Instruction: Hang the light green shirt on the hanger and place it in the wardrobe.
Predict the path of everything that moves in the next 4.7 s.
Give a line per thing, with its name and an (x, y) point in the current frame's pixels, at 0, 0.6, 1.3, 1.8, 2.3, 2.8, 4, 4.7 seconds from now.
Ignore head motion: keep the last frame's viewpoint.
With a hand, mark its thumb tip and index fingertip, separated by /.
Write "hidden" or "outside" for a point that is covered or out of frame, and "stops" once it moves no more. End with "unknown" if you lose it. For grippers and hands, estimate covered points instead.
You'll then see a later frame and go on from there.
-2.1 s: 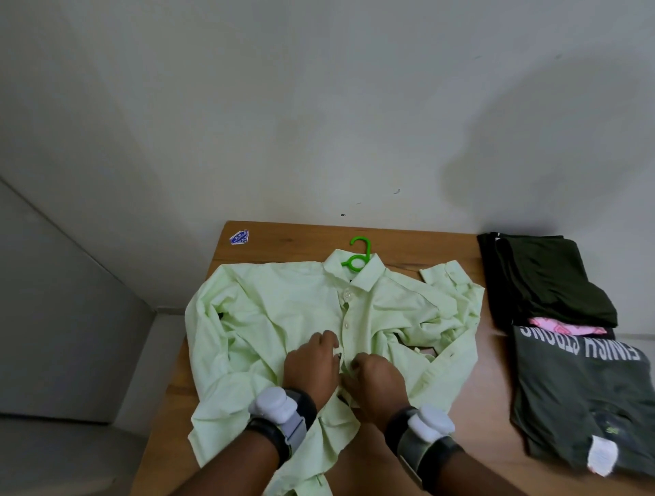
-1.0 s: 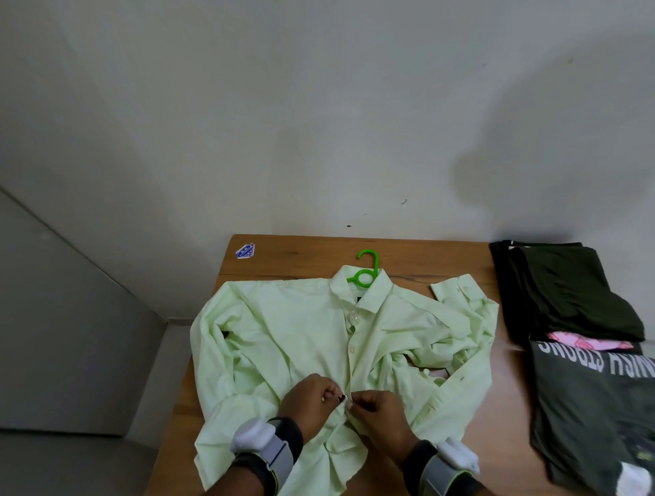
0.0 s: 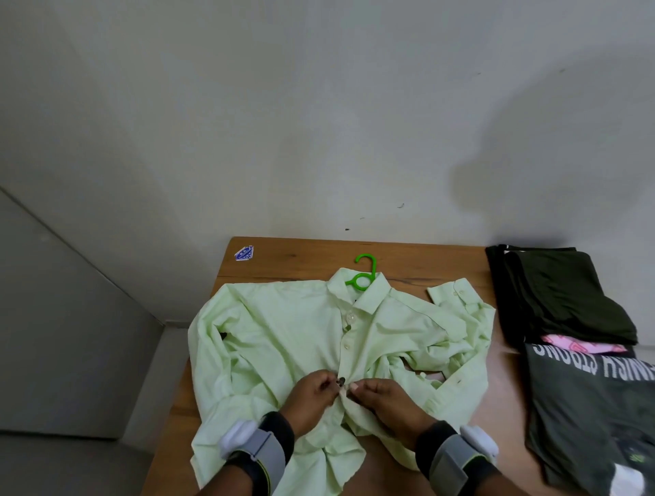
light green shirt: (340, 363) (335, 379) (330, 396) (336, 421) (349, 430) (346, 436) (345, 430) (342, 427)
left hand: (338, 381)/(339, 392) (308, 449)/(302, 441) (238, 490)/(255, 458) outside outside outside outside (351, 471)/(347, 495)
right hand: (348, 389)/(344, 404) (394, 447)/(405, 412) outside outside/(418, 495) outside outside outside (364, 486)/(356, 482)

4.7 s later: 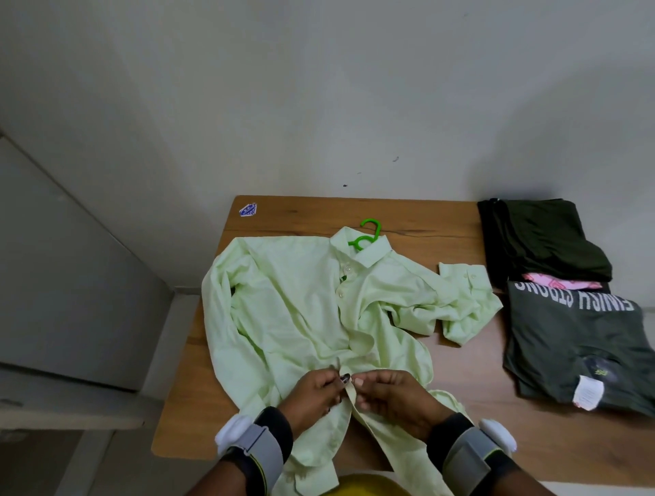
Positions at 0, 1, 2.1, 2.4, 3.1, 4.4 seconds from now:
light green shirt: (338, 343) (341, 290) (335, 276) (340, 284) (342, 294) (359, 330)
left hand: (346, 378)/(342, 393) (294, 323)/(262, 313) (304, 331)/(301, 346) (266, 334)/(281, 321) (287, 351)/(268, 332) (322, 425)/(340, 408)
right hand: (356, 386)/(350, 386) (419, 337)/(440, 329) (479, 250)/(461, 249) (400, 312)/(396, 293) (436, 317)/(433, 306) (428, 388)/(425, 371)

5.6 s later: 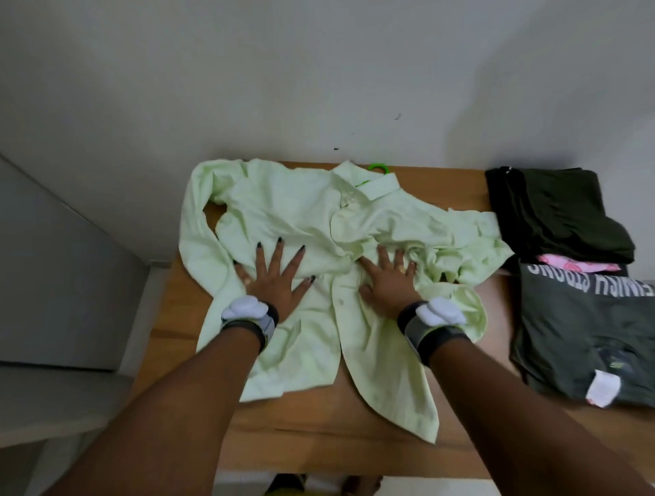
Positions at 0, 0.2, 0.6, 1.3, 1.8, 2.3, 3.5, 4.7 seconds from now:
light green shirt: (333, 271) (331, 268) (332, 276) (329, 281) (329, 281) (327, 280) (324, 287) (328, 304)
left hand: (313, 279)/(302, 250) (310, 271)/(298, 243) (333, 354)/(329, 345) (320, 354)/(323, 357) (324, 352)/(325, 355) (323, 353)/(326, 357) (327, 395)/(323, 365) (322, 353)/(304, 327)
right hand: (361, 287)/(361, 255) (360, 280)/(365, 258) (343, 357)/(354, 355) (335, 357)/(328, 363) (336, 357)/(330, 359) (333, 358)/(328, 359) (339, 411)/(359, 394) (355, 360)/(357, 331)

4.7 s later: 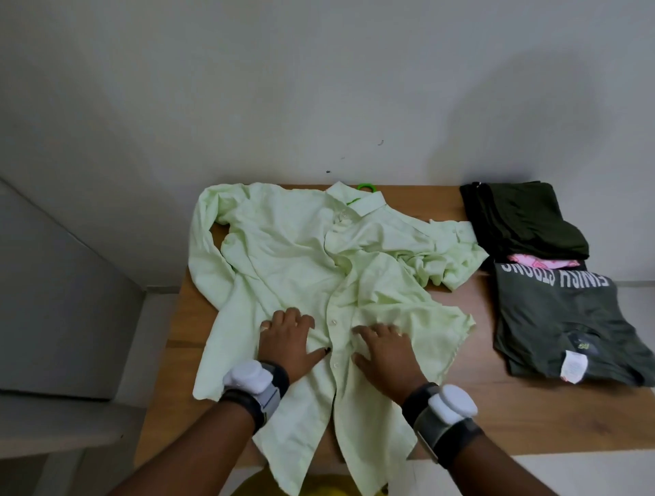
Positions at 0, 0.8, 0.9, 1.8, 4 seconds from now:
light green shirt: (330, 307) (323, 337) (321, 338) (317, 310) (343, 58)
green plastic hanger: (358, 195) (358, 195) (358, 195) (332, 176) hidden
left hand: (327, 351)/(309, 330) (317, 384)/(294, 376) (319, 391)/(288, 382) (316, 370)/(301, 341) unknown
right hand: (357, 356)/(357, 331) (345, 326)/(347, 321) (350, 264)/(353, 262) (344, 144)/(345, 136) (448, 267)/(478, 267)

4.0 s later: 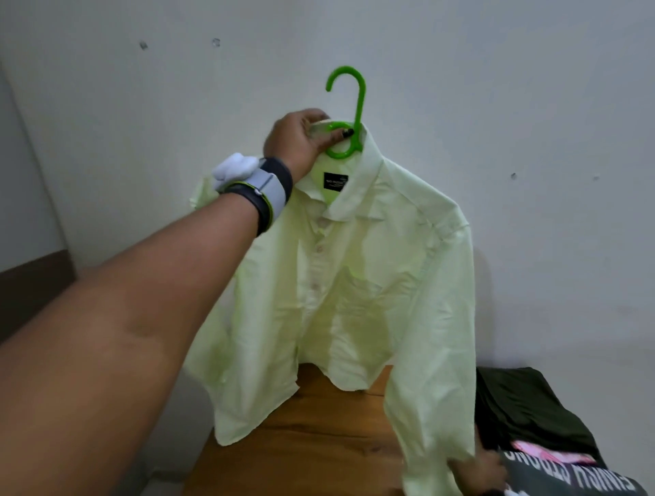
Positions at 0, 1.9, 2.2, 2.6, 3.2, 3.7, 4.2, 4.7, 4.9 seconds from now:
light green shirt: (333, 291) (346, 252) (249, 309) outside hidden hidden hidden hidden hidden
green plastic hanger: (341, 140) (390, 42) (238, 64) outside hidden hidden hidden hidden hidden
left hand: (353, 128)/(332, 133) (128, 335)/(116, 328) (51, 229)/(45, 238) outside unknown
right hand: (439, 444)/(474, 450) (380, 71)/(404, 70) (240, 93)/(281, 98) outside unknown

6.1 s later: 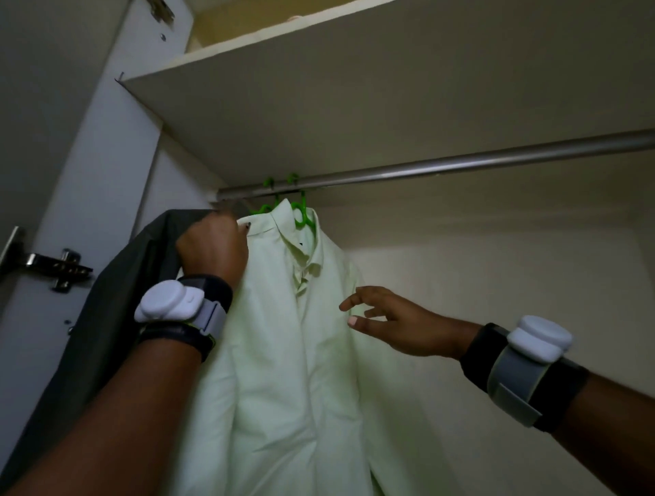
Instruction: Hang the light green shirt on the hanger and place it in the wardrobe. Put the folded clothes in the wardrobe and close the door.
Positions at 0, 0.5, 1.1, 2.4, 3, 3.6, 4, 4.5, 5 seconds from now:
light green shirt: (292, 368) (257, 407) (244, 389) outside outside outside outside hidden hidden
left hand: (241, 221)/(224, 228) (408, 481)/(395, 403) outside outside unknown
right hand: (348, 319)/(338, 308) (413, 394)/(401, 397) outside outside unknown

